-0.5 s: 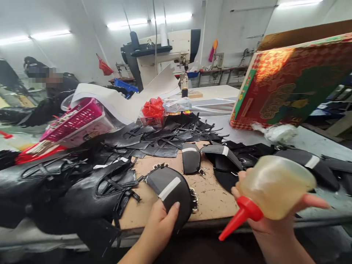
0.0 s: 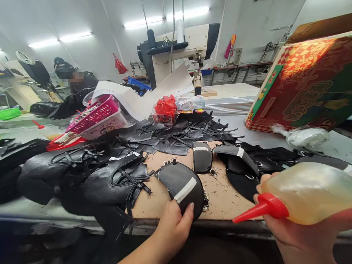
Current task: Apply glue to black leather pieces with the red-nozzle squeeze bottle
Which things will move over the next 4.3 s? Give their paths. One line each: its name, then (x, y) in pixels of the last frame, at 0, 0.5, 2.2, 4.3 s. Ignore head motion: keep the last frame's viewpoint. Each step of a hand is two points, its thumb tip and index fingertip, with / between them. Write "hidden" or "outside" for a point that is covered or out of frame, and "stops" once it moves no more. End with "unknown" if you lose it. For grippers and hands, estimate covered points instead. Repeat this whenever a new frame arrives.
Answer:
red-nozzle glue squeeze bottle: (305, 194) (326, 208) (326, 217) outside
black leather piece with white strip: (183, 190) (181, 191) (180, 192) (194, 222)
left hand: (195, 203)/(194, 199) (197, 196)/(186, 178) (194, 195)/(181, 173) (226, 215)/(232, 190)
right hand: outside/(300, 176) (292, 207)/(301, 195) (294, 228)/(286, 186) (330, 211)/(325, 176)

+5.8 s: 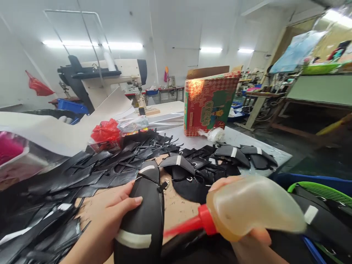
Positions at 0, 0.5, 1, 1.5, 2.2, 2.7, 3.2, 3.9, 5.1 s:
red-nozzle glue squeeze bottle: (250, 208) (310, 190) (292, 188) (275, 187) (223, 193) (244, 211) (237, 208) (232, 208) hidden
black leather piece with white strip: (142, 220) (197, 158) (197, 139) (196, 143) stops
black leather piece with white strip: (127, 218) (127, 218) (127, 218) (127, 218) (130, 245) (142, 240) (143, 245) (142, 241) (138, 209)
left hand: (145, 196)/(144, 181) (197, 141)/(195, 138) (190, 121)/(189, 123) (155, 132)/(155, 127) (131, 242)/(129, 244) (135, 235)/(137, 215) (135, 237)/(140, 217) (134, 237)/(142, 213) (127, 209)/(132, 197)
right hand: (265, 243)/(232, 184) (329, 189)/(290, 178) unknown

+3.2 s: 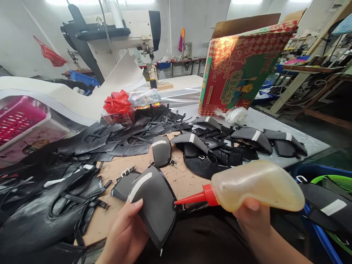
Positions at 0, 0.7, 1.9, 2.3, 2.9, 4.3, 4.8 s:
red-nozzle glue squeeze bottle: (253, 186) (255, 186) hidden hidden (302, 175) (311, 226) (300, 158)
black leather piece with white strip: (152, 205) (153, 201) (147, 177) (172, 218) (174, 218) (171, 191) (201, 130)
left hand: (146, 198)/(150, 182) (145, 198)/(152, 180) (138, 174)/(143, 164) (182, 204)/(193, 185) (185, 206)/(199, 185) (185, 172)/(182, 156) (203, 110)/(201, 105)
right hand: (237, 196)/(249, 175) (250, 196)/(244, 171) unknown

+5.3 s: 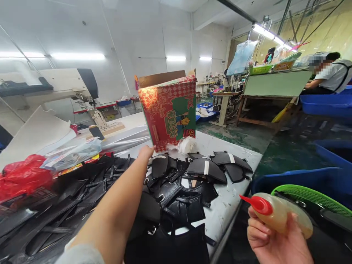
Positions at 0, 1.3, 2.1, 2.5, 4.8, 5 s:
red-nozzle glue squeeze bottle: (279, 214) outside outside outside hidden hidden
right hand: (288, 215)/(262, 205) outside outside unknown

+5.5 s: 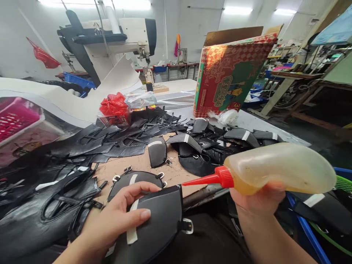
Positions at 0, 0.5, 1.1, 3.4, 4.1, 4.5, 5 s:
red-nozzle glue squeeze bottle: (275, 169) (262, 172) (244, 171) hidden (349, 184) (343, 180) (276, 165)
black leather piece with white strip: (151, 224) (153, 222) (149, 218) (146, 159) (208, 118) (201, 127) (201, 127)
left hand: (157, 212)/(156, 192) (156, 211)/(152, 192) (155, 207)/(150, 187) (147, 140)/(145, 133) (206, 102)/(203, 103) (200, 105)/(198, 106) (120, 184)/(115, 180)
right hand: (275, 180)/(266, 161) (253, 183)/(251, 155) (243, 176)/(229, 154) unknown

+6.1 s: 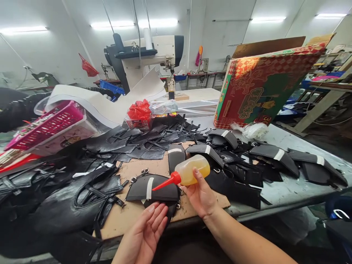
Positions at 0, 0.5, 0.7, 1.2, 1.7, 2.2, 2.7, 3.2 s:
red-nozzle glue squeeze bottle: (191, 170) (188, 180) (191, 182) (256, 197) (254, 200) (257, 201) hidden hidden
black leather piece with white strip: (152, 189) (148, 186) (153, 187) (154, 205) (155, 207) (152, 204) (151, 203) (146, 196)
left hand: (156, 208)/(158, 201) (161, 193)/(155, 200) (165, 194)/(161, 195) (160, 211)/(156, 188) (161, 215)/(155, 190) (160, 211)/(150, 186) (160, 209)/(152, 183) (144, 200)/(148, 180)
right hand: (195, 167)/(189, 163) (192, 175)/(184, 173) (197, 178)/(187, 176) (233, 202)/(237, 178) (227, 208)/(235, 186) (231, 198)/(237, 181) unknown

